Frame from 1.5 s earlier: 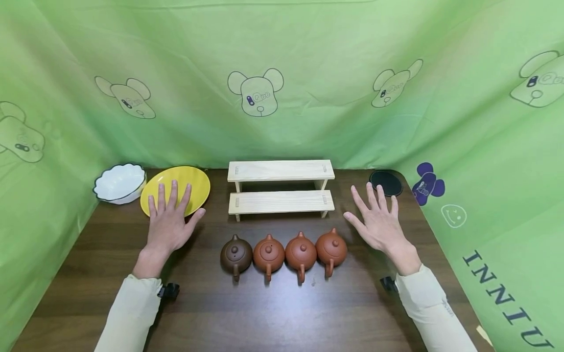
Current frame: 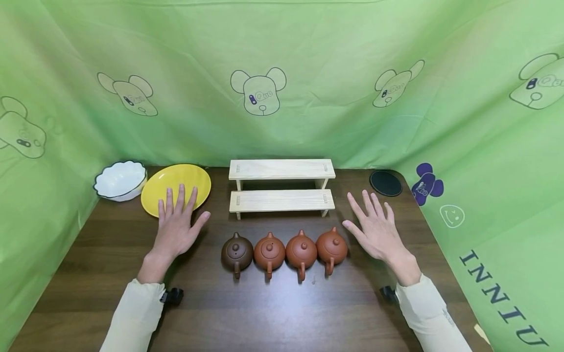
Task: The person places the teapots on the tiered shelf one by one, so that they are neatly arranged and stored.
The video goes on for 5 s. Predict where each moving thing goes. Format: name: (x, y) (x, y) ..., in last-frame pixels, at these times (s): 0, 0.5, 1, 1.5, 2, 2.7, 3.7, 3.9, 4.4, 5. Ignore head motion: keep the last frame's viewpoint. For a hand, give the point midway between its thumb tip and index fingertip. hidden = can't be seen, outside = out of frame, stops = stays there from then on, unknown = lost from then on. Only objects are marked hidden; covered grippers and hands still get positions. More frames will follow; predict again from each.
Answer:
reddish-brown clay teapot: (332, 247) (332, 247) (332, 247) (332, 247) (332, 247) (332, 246) (332, 244) (332, 243) (332, 242) (337, 234)
left hand: (203, 201) (216, 203) (227, 199) (232, 202) stops
right hand: (352, 208) (353, 217) (352, 230) (354, 245) (343, 260) (334, 269) (333, 266) (333, 265) (335, 263) (341, 256)

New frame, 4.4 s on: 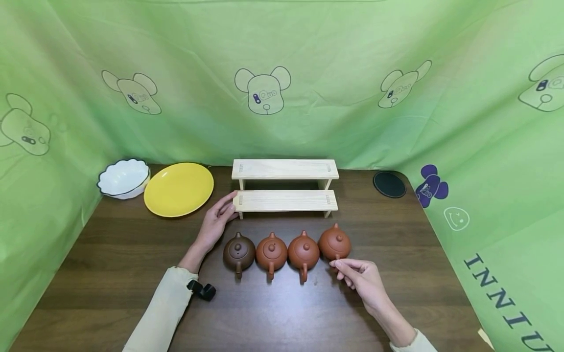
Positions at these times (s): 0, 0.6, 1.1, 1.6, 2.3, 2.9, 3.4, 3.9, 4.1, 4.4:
reddish-brown clay teapot: (335, 243) (340, 235) (337, 223) (325, 209) (299, 190) (286, 175) (273, 167) (265, 165) (264, 163) (264, 161)
right hand: (338, 265) (343, 257) (340, 245) (329, 230) (302, 211) (288, 190) (271, 180) (263, 177) (262, 175) (260, 172)

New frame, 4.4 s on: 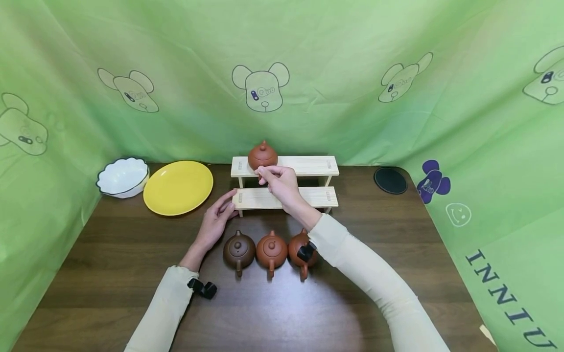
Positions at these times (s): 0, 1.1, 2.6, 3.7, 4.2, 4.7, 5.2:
right hand: (259, 170) (261, 170) (282, 177) (304, 218) (318, 234) (320, 251) (320, 266)

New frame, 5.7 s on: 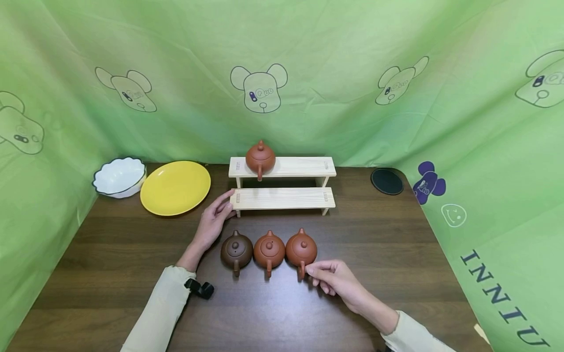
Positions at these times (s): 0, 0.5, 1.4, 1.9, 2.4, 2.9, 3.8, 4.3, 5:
reddish-brown clay teapot: (300, 250) (301, 250) (301, 249) (307, 243) (310, 228) (313, 203) (312, 172) (307, 166) (303, 160)
right hand: (310, 275) (300, 277) (300, 276) (306, 268) (312, 250) (316, 223) (314, 187) (309, 179) (304, 173)

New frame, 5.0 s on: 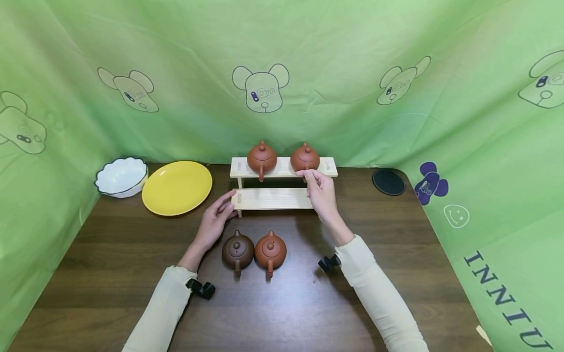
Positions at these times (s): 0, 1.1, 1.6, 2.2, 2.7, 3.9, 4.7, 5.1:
right hand: (306, 173) (310, 174) (315, 176) (320, 182) (320, 191) (306, 230) (296, 254) (289, 264)

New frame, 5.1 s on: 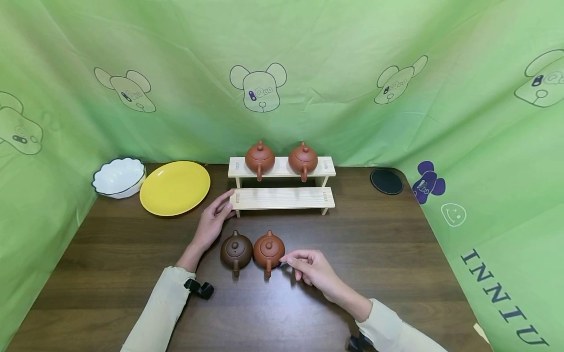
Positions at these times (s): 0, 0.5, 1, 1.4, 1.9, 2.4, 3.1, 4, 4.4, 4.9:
reddish-brown clay teapot: (269, 250) (269, 250) (269, 250) (269, 251) (271, 252) (271, 251) (274, 246) (269, 216) (266, 205) (264, 199)
right hand: (287, 264) (280, 274) (275, 276) (271, 278) (273, 274) (271, 276) (273, 269) (268, 234) (264, 221) (262, 214)

